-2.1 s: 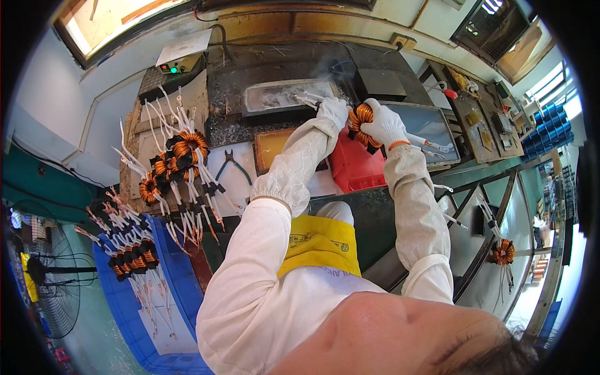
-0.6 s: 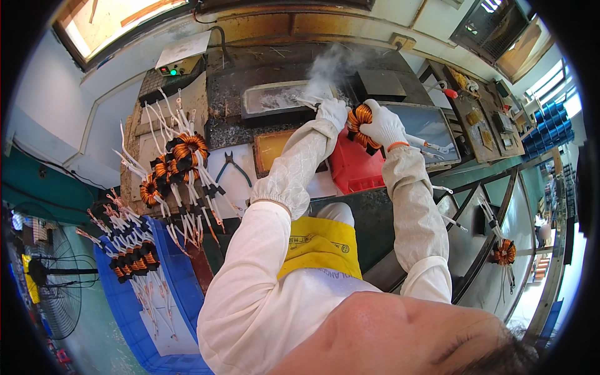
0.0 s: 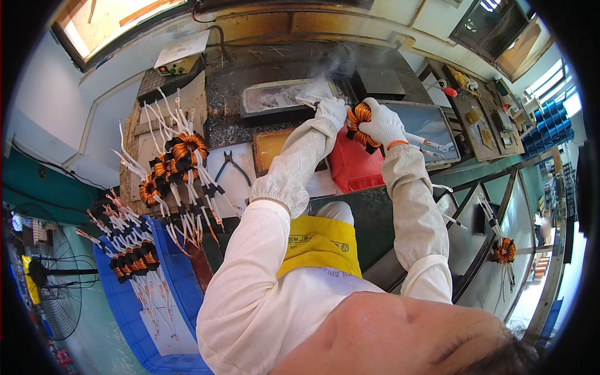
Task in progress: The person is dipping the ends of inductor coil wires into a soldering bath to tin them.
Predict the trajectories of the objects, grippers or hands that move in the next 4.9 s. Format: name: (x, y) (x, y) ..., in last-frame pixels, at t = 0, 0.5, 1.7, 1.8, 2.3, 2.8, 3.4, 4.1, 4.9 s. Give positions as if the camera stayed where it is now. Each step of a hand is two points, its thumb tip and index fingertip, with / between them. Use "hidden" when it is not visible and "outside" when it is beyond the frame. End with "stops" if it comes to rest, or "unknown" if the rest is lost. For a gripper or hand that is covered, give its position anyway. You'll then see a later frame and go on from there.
copper toroidal coil with white leads: (363, 124) (364, 126) (372, 140) stops
left hand: (345, 111)/(342, 110) (346, 113)/(344, 112) (348, 195)/(352, 177) (347, 193)/(353, 175) (344, 191)/(349, 175) (346, 183)/(346, 171) (344, 181)/(345, 170) (342, 180)/(343, 168) (348, 186)/(346, 173)
right hand: (364, 126)/(368, 104) (366, 128)/(370, 107) (371, 148)/(385, 129) (372, 149)/(388, 131) (368, 146)/(390, 138) (365, 146)/(388, 138) stops

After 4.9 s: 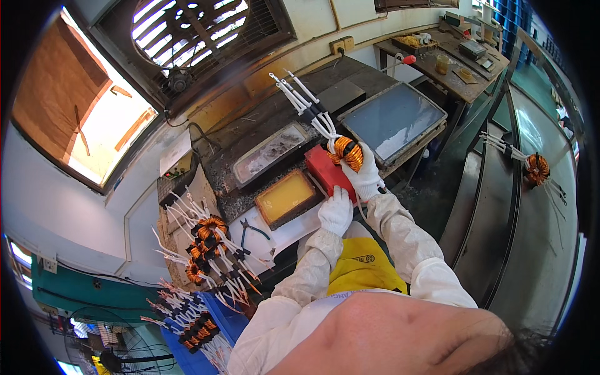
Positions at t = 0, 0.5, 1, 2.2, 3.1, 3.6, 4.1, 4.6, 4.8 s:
copper toroidal coil with white leads: (346, 153) (347, 153) (349, 153) (348, 153) (350, 154) (349, 154) (353, 154) (354, 151) (358, 150)
left hand: (350, 202)/(344, 192) (323, 134)/(323, 132) (324, 132)/(326, 131) (317, 147)/(304, 132) (331, 144)/(333, 128) (340, 158)/(324, 151) (344, 160)/(329, 152) (346, 158)/(329, 148) (349, 158)/(332, 148)

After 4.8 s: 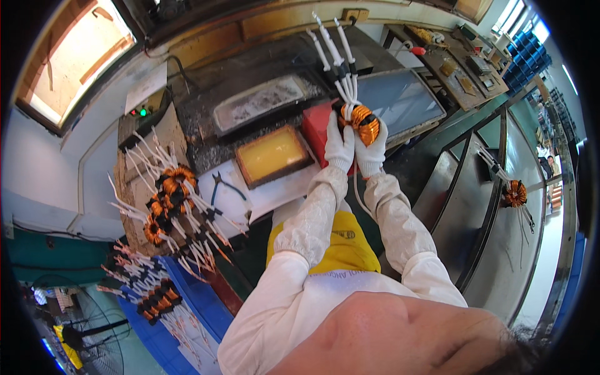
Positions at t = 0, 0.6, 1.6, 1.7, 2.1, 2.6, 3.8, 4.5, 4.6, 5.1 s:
left hand: (349, 128)/(332, 113) (343, 127)/(327, 114) (341, 124)/(332, 107) (356, 112)/(361, 91) (341, 83)/(338, 58) (359, 95)/(363, 71) (352, 132)/(335, 117) unknown

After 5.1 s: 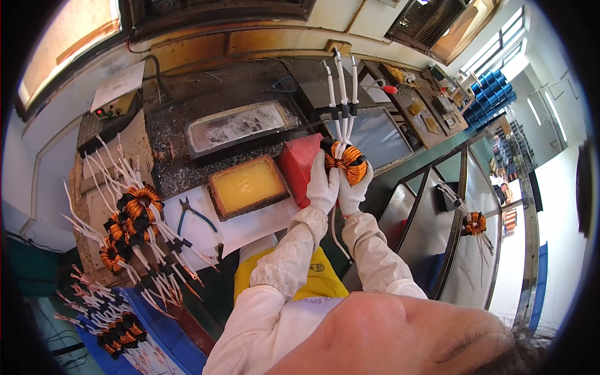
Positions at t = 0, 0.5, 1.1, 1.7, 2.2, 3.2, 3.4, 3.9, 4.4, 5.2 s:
copper toroidal coil with white leads: (346, 161) (352, 163) (346, 165) (342, 162) (341, 164) (452, 191) (492, 218) (490, 252) (481, 253) (481, 228)
left hand: (335, 171)/(320, 153) (326, 169)/(312, 151) (316, 166)/(305, 148) (313, 165)/(302, 148) (309, 171)/(300, 148) (393, 201)/(399, 179) (394, 233)/(397, 218) (283, 253)/(286, 245) (311, 253)/(310, 247) (322, 256)/(320, 251)
right hand: (341, 169)/(366, 161) (331, 170)/(356, 160) (325, 171)/(351, 160) (325, 171)/(349, 160) (323, 172)/(349, 161) (423, 182)/(444, 168) (452, 194)/(471, 180) (466, 249)/(477, 237) (461, 262)/(475, 249) (463, 236)/(477, 224)

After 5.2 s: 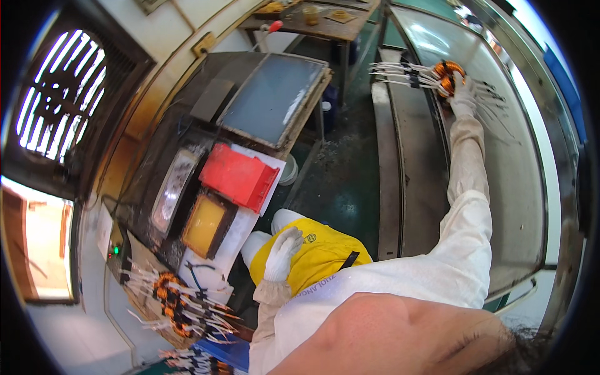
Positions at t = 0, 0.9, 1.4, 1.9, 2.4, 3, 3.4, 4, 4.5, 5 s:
copper toroidal coil with white leads: (447, 82) (453, 94) stops
copper toroidal coil with white leads: (169, 287) (169, 287) (169, 287) (173, 287) (165, 282) (164, 309) (264, 260) (305, 256) (298, 249) (299, 249)
left hand: (290, 238)/(295, 230) (232, 264)/(233, 253) (196, 287)/(194, 282) (192, 274)/(193, 279) (182, 282)/(185, 285) (194, 314)/(187, 309) (263, 275)/(251, 260) (290, 267)/(289, 264) (284, 256)/(283, 253) (292, 251)/(292, 249)
right hand: (452, 96)/(455, 73) (402, 133)/(402, 121) (289, 236)/(284, 236) (292, 230)/(288, 232) (289, 233)/(285, 235) (255, 247)/(249, 242) (285, 185)/(271, 193) (334, 208)/(329, 211) (334, 219)/(326, 218) (317, 250)/(307, 228)

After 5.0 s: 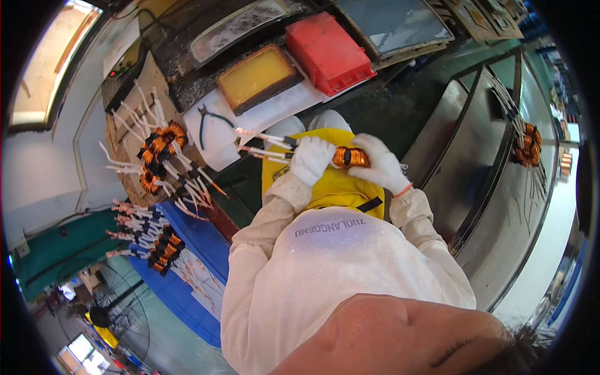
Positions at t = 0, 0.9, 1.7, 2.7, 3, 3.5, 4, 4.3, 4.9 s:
left hand: (326, 155)/(326, 152) (282, 148)/(284, 142) (289, 140)/(291, 140) (259, 151)/(255, 132) (260, 151)/(259, 144) (248, 156)/(238, 145) (273, 157)/(265, 147) (263, 159)/(248, 142) (257, 156)/(256, 150)
right hand: (356, 168)/(359, 143) (350, 165)/(353, 140) (353, 168)/(355, 144) (350, 167)/(349, 143) (350, 167)/(349, 144) (351, 165)/(351, 142) (351, 167)/(350, 142) (350, 167)/(350, 143) (346, 167)/(344, 144)

